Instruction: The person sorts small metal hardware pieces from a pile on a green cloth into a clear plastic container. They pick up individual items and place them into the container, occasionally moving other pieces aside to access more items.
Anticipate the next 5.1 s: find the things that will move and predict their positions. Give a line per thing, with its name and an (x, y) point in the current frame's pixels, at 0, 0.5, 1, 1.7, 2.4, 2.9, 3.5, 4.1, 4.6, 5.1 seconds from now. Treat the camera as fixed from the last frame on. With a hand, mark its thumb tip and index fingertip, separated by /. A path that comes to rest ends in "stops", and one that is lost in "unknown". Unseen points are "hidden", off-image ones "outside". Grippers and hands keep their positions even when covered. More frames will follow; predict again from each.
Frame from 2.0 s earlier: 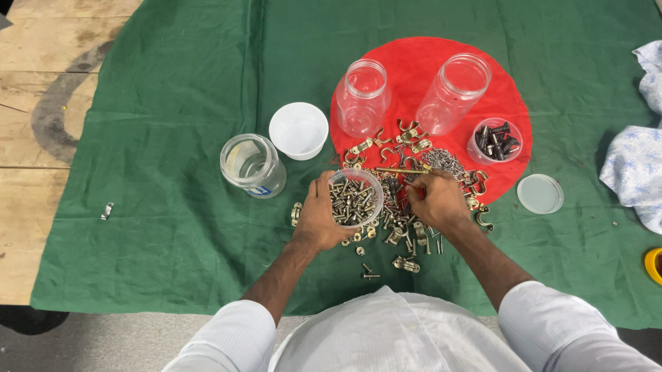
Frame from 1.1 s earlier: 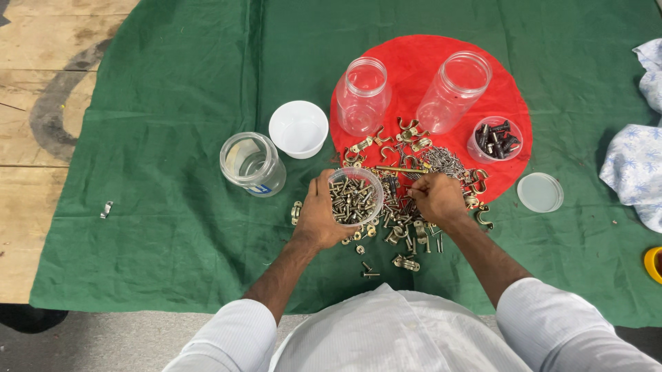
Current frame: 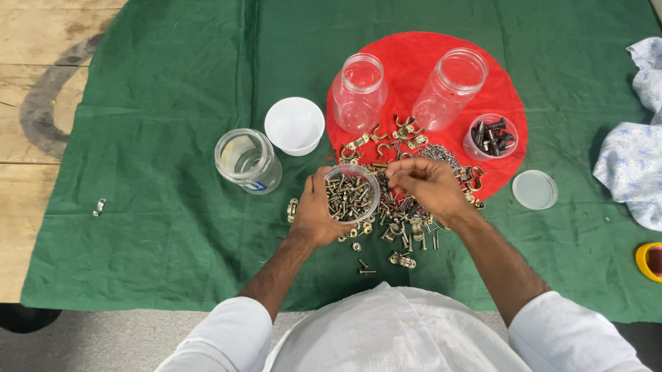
right hand: (398, 178)/(393, 174) (400, 193)/(401, 192) (385, 216)/(391, 206) (388, 215)/(388, 206) (382, 229)/(388, 220) (388, 177)/(383, 174) (412, 214)/(410, 205) (403, 215)/(407, 214) (401, 212)/(405, 209) (397, 227)/(395, 220)

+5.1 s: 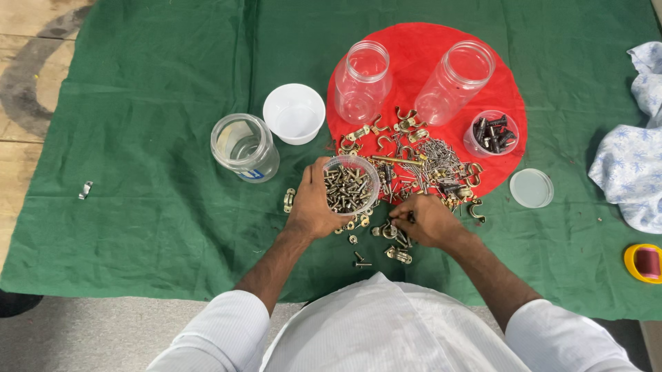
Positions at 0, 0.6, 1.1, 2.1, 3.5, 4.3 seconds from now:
right hand: (394, 222)/(391, 214) (381, 208)/(386, 198) (411, 197)/(413, 192) (382, 234)/(380, 223) (388, 225)/(382, 216) (363, 247)/(365, 241)

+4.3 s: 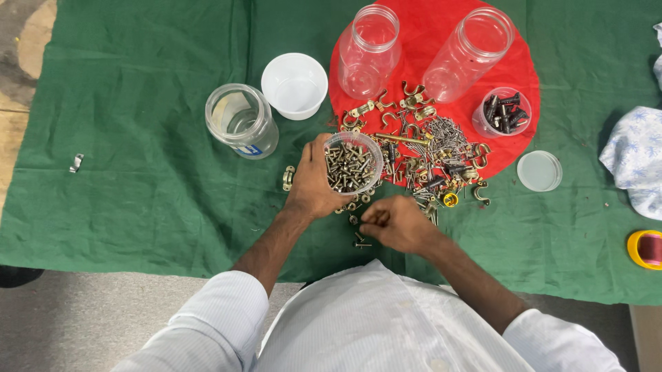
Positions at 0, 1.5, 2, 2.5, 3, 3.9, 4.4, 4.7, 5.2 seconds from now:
right hand: (362, 227)/(364, 221) (387, 195)/(388, 194) (410, 227)/(415, 224) (404, 216)/(416, 221) (414, 225)/(414, 219) (410, 219)/(421, 218) (413, 222)/(423, 226) (411, 214)/(426, 219) (403, 221)/(416, 220)

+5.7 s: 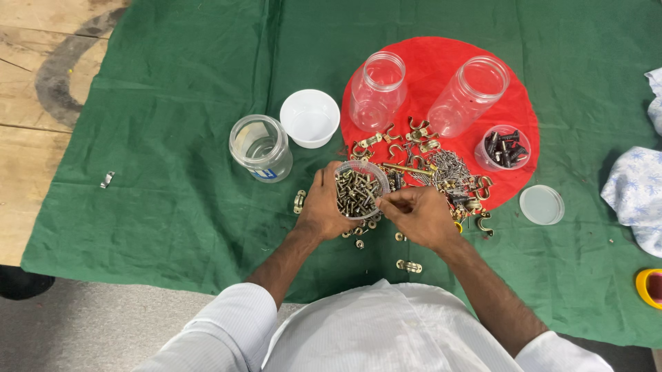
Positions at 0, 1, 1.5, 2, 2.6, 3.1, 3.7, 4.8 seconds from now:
small yellow cap: (458, 227) hidden hidden hidden hidden (458, 226) (454, 270) (454, 270)
right hand: (385, 205)/(388, 202) (414, 185)/(410, 173) (427, 234)/(428, 228) (421, 191)/(417, 183) (414, 215)/(418, 216) (458, 212)/(458, 214) (434, 213)/(434, 209) (420, 205)/(421, 201)

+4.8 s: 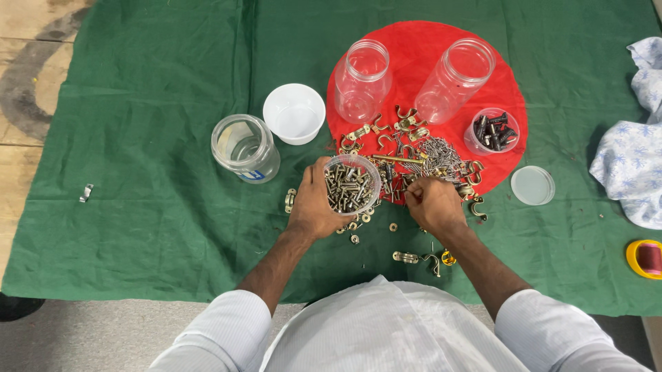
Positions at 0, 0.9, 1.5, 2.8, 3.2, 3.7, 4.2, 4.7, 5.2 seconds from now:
clear plastic tub of screws: (351, 185) (349, 185) (350, 185) (323, 208) (291, 207) (283, 208) (293, 209) (333, 211) (339, 211)
small yellow cap: (448, 257) (448, 257) (448, 257) (448, 257) (448, 257) (448, 257) (448, 257) (451, 260) (443, 232)
left hand: (355, 216)/(329, 159) (355, 216)/(327, 159) (356, 215)/(329, 161) (336, 233)/(300, 188) (309, 231)/(263, 193) (302, 232)/(258, 197) (312, 233)/(267, 196) (345, 236)/(310, 193) (350, 238)/(317, 191)
right hand: (409, 196)/(410, 191) (399, 192)/(400, 187) (389, 188)/(389, 184) (399, 195)/(400, 193) (346, 241)/(342, 227) (345, 228)/(342, 212) (422, 191)/(421, 183) (435, 272)/(462, 243) (445, 243)/(450, 237)

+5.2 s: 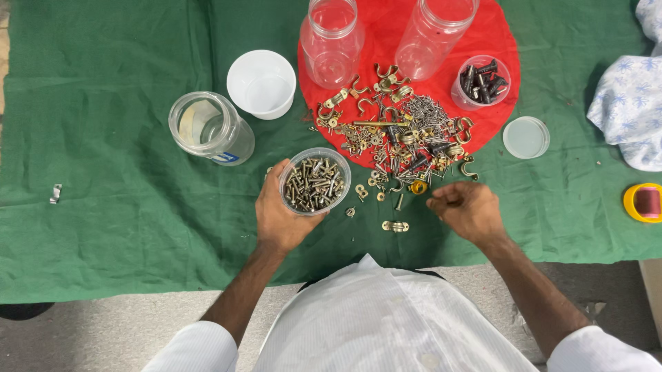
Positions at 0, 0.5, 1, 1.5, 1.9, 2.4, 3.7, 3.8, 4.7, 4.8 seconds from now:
clear plastic tub of screws: (314, 182) (317, 181) (318, 179) (322, 178) (322, 178) (322, 178) (315, 177) (316, 176) (315, 171) (309, 165)
long brass bolt: (381, 124) (381, 124) (381, 124) (381, 124) (381, 124) (379, 125) (304, 175) stops
left hand: (328, 209)/(287, 163) (329, 213)/(288, 156) (342, 221)/(287, 150) (357, 219)/(314, 137) (342, 218)/(312, 142) (341, 213)/(303, 142) (342, 206)/(283, 151) (345, 212)/(281, 151) (267, 177)/(256, 178) (275, 189)/(256, 182)
right hand: (431, 203)/(437, 197) (384, 188)/(390, 198) (442, 157)/(449, 156) (417, 179)/(425, 166) (379, 153)/(384, 126) (391, 133)/(391, 119) (339, 177)/(316, 146) (340, 167)/(343, 129) (343, 178)/(330, 184) (336, 171)/(325, 180)

